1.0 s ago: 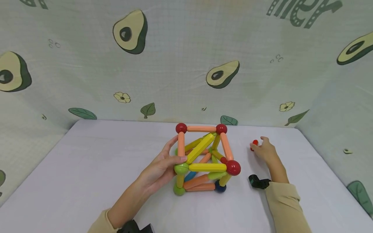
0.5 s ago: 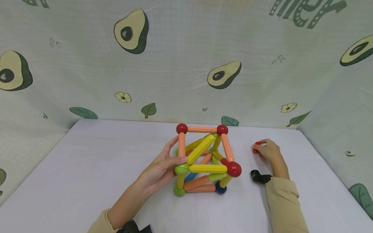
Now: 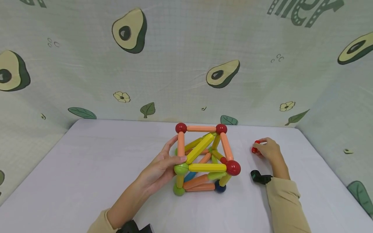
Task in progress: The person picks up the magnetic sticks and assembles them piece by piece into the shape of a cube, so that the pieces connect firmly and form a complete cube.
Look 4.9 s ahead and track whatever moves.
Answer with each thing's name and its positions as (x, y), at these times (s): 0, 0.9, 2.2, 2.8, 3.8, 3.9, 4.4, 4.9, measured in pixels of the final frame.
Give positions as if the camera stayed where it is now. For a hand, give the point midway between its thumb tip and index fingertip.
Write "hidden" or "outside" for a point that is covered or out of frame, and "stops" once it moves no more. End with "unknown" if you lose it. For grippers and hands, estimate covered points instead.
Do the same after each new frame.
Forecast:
short red magnetic stick: (256, 146) (235, 125) (228, 126) (222, 129) (215, 133) (213, 132) (213, 133) (214, 136)
right hand: (261, 144) (241, 120) (234, 122) (233, 123) (222, 129) stops

